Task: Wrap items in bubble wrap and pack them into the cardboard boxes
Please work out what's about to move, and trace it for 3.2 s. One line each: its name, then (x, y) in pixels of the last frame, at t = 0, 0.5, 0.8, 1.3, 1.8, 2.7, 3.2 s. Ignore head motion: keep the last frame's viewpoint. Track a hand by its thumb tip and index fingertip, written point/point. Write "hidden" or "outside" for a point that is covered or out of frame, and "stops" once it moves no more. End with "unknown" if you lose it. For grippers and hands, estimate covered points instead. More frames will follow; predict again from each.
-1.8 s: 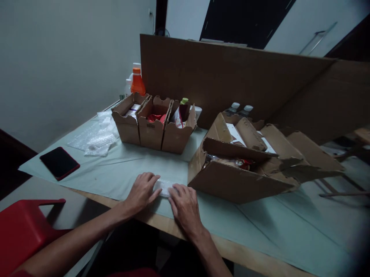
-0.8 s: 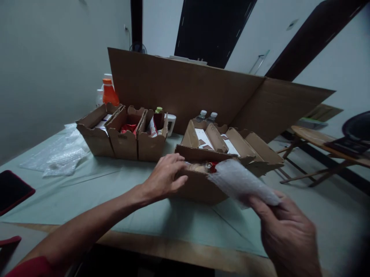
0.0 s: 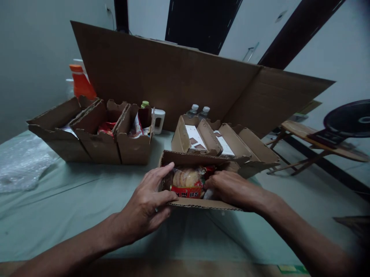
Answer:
bubble wrap strip: (209, 194) (207, 199) (205, 204) hidden hidden hidden hidden
cardboard box with cracker packet: (199, 185) (195, 182) (183, 193) (192, 198) (178, 196) (178, 176) (170, 159)
left hand: (167, 200)/(178, 200) (173, 201)/(156, 163) (158, 217)/(143, 174) (148, 217)/(138, 168) (146, 198)/(147, 168) (157, 202)/(155, 180) (148, 186)/(149, 171)
right hand: (215, 189)/(210, 193) (234, 201)/(236, 179) (212, 213)/(213, 183) (228, 229)/(224, 192) (196, 233)/(214, 202) (181, 216)/(185, 204) (169, 191)/(173, 189)

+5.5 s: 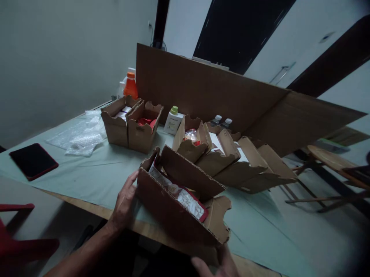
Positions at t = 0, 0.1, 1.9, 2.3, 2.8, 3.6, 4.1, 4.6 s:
cardboard box with silver and red pouch: (180, 202) (179, 194) (193, 172) (193, 172) (193, 172) (193, 172) (193, 172) (194, 168)
bubble wrap strip: (84, 143) (84, 143) (157, 202) (161, 208) (156, 207) (156, 209) (167, 212) (173, 210)

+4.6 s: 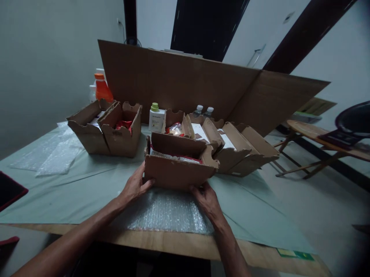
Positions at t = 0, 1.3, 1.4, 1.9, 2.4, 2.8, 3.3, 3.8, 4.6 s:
bubble wrap strip: (165, 212) (163, 207) (168, 202) (158, 212) (159, 212) (133, 230) (118, 219) (126, 191) (119, 190)
left hand: (152, 179)/(150, 162) (117, 190)/(121, 192) (114, 193)/(119, 196) (144, 226)/(155, 206) (119, 206)/(112, 208) (110, 171)/(113, 171) (126, 175)/(133, 159) (112, 211)/(119, 192) (114, 207)/(118, 194)
right hand: (193, 185)/(194, 179) (214, 214)/(207, 210) (218, 220)/(208, 217) (168, 224)/(162, 207) (199, 212)/(200, 204) (164, 257)/(162, 232) (124, 255)/(120, 254) (139, 219)/(143, 203) (131, 214)/(126, 205)

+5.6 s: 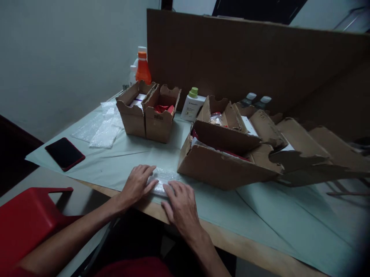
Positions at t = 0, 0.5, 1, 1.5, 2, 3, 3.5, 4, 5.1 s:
cardboard box with silver and red pouch: (224, 157) (224, 157) (224, 157) (233, 160) (237, 153) outside (315, 168) (178, 157) (180, 146)
bubble wrap strip: (161, 183) (167, 197) (241, 209) (225, 139) (227, 141) (335, 150) (279, 147) (167, 148) (170, 144)
left hand: (154, 180)/(156, 170) (164, 200)/(166, 192) (214, 167)/(217, 149) (216, 165)/(213, 160) (206, 155)/(213, 131) (298, 183)/(255, 115) (261, 177)/(225, 117) (166, 180)/(140, 155) (187, 201)/(170, 173)
right hand: (166, 198)/(163, 186) (173, 206)/(173, 191) (246, 222)/(236, 214) (227, 145)/(227, 147) (281, 152)/(273, 148) outside/(365, 198) (322, 198)/(318, 186) (201, 159)/(206, 142) (195, 157)/(190, 149)

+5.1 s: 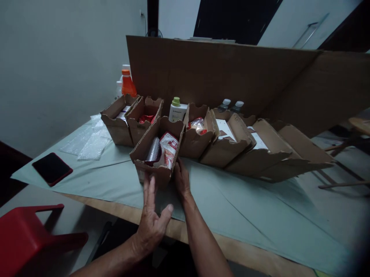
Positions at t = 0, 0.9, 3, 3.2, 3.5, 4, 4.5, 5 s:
cardboard box with silver and red pouch: (160, 152) (169, 125) stops
bubble wrap strip: (154, 150) (166, 121) stops
bubble wrap strip: hidden hidden hidden hidden (100, 127) (109, 151) (161, 195) (194, 213)
left hand: (167, 204)/(151, 178) (164, 170)/(164, 161) (108, 157)/(108, 152) (98, 146)/(97, 141) (106, 127)/(101, 126) (116, 157)/(111, 161) (157, 214)/(160, 222) (168, 208)/(176, 207)
right hand: (177, 161)/(174, 154) (181, 163)/(177, 161) (217, 198)/(220, 193) unknown

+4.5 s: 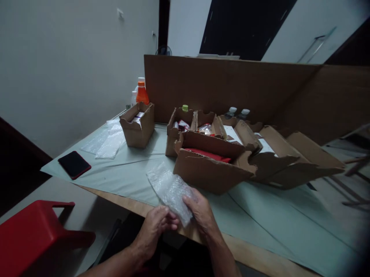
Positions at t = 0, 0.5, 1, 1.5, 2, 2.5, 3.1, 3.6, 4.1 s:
bubble wrap strip: (172, 192) (204, 212) (200, 210) (196, 206) (205, 215) (194, 208) (198, 209) (189, 213) (159, 194)
left hand: (170, 207)/(172, 217) (179, 205)/(186, 205) (175, 210)/(182, 197) (164, 211)/(171, 201) (171, 197)/(174, 198) (163, 186)/(167, 180) (171, 201)/(177, 197) (157, 190)/(159, 187) (159, 174)/(164, 163)
right hand: (183, 195)/(183, 187) (230, 209)/(226, 201) (228, 237)/(227, 219) (223, 241)/(219, 223) (249, 229)/(243, 227) (232, 212)/(228, 206) (238, 219)/(233, 213) (217, 213)/(218, 214) (164, 214)/(161, 207)

